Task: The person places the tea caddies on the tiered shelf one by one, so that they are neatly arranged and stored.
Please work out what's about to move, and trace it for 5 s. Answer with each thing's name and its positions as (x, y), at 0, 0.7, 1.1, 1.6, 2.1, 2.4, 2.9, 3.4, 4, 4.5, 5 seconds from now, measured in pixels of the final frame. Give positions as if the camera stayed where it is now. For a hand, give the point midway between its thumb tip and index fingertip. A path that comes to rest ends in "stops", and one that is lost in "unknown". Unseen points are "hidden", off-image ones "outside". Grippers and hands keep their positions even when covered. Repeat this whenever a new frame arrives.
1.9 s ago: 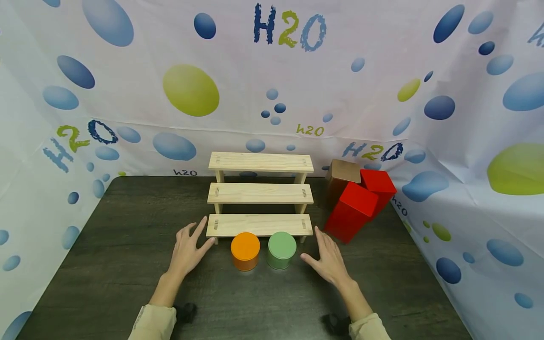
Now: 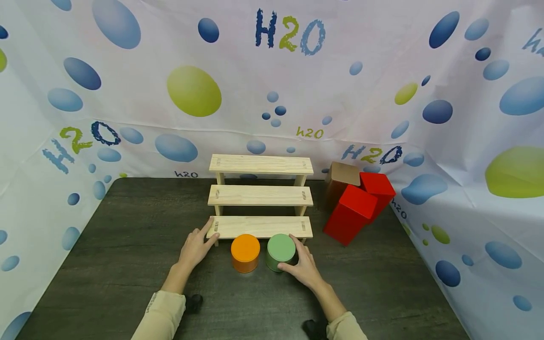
green round tea tin: (280, 253) (281, 253) (281, 253) (282, 250) (285, 247) (285, 245) (285, 242) (286, 238) (286, 230) (287, 226) (287, 222)
right hand: (282, 250) (282, 251) (282, 252) (284, 248) (287, 244) (287, 242) (286, 240) (287, 235) (290, 229) (290, 224) (290, 219)

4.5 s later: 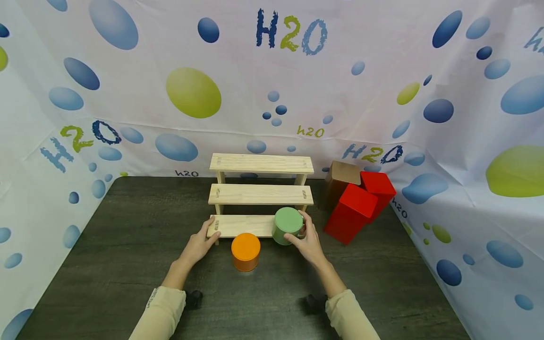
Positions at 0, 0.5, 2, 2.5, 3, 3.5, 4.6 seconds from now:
right hand: (291, 223) (291, 219) (292, 215) (298, 220) (299, 229) (291, 237) (260, 244)

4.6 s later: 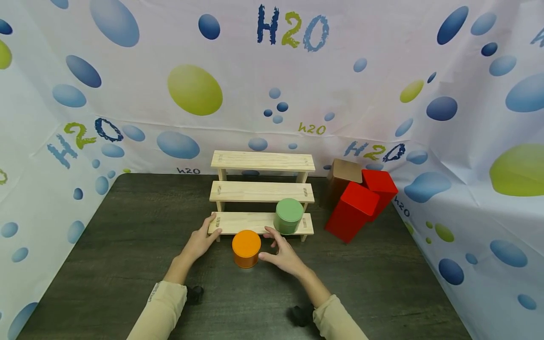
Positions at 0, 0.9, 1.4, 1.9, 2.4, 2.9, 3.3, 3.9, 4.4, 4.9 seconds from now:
orange round tea tin: (246, 248) (247, 248) (246, 248) (247, 250) (247, 246) (248, 240) (249, 235) (249, 221) (248, 212) (249, 205)
right hand: (261, 242) (248, 246) (249, 246) (249, 246) (249, 242) (249, 235) (252, 229) (251, 215) (251, 207) (252, 201)

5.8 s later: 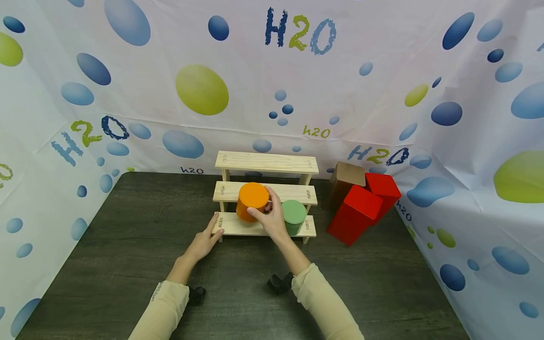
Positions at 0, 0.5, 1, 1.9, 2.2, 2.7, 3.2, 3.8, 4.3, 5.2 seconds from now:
orange round tea tin: (252, 202) (251, 197) (251, 192) (252, 187) stops
right hand: (256, 198) (253, 191) (253, 187) (255, 182) (255, 180) (254, 178) (255, 178) (264, 175) (280, 176) (308, 185)

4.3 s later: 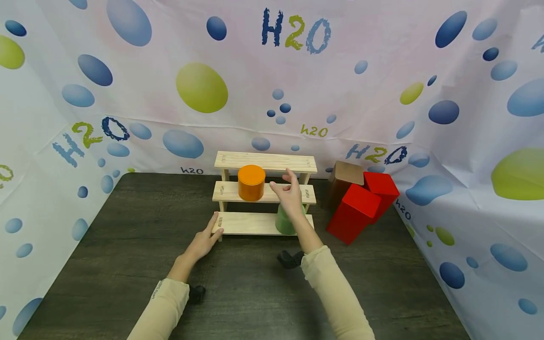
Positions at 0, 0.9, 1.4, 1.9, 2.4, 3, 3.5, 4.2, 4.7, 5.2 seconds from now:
right hand: (278, 175) (306, 184) (326, 191) (344, 202) (357, 208) (369, 209) (361, 208) (359, 207) (359, 206) (365, 199)

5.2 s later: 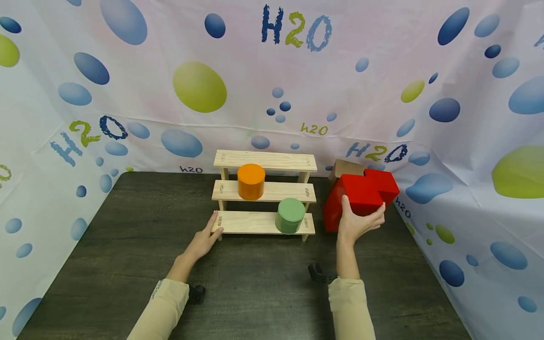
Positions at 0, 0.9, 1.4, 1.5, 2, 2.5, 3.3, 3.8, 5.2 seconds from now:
tall red rectangular tin: (352, 204) (351, 187) (348, 177) (347, 174) (336, 160) (321, 155) (304, 147) (294, 144) (281, 137)
right hand: (365, 198) (371, 181) (366, 170) (365, 167) (352, 153) (337, 147) (320, 133) (310, 127) (295, 124)

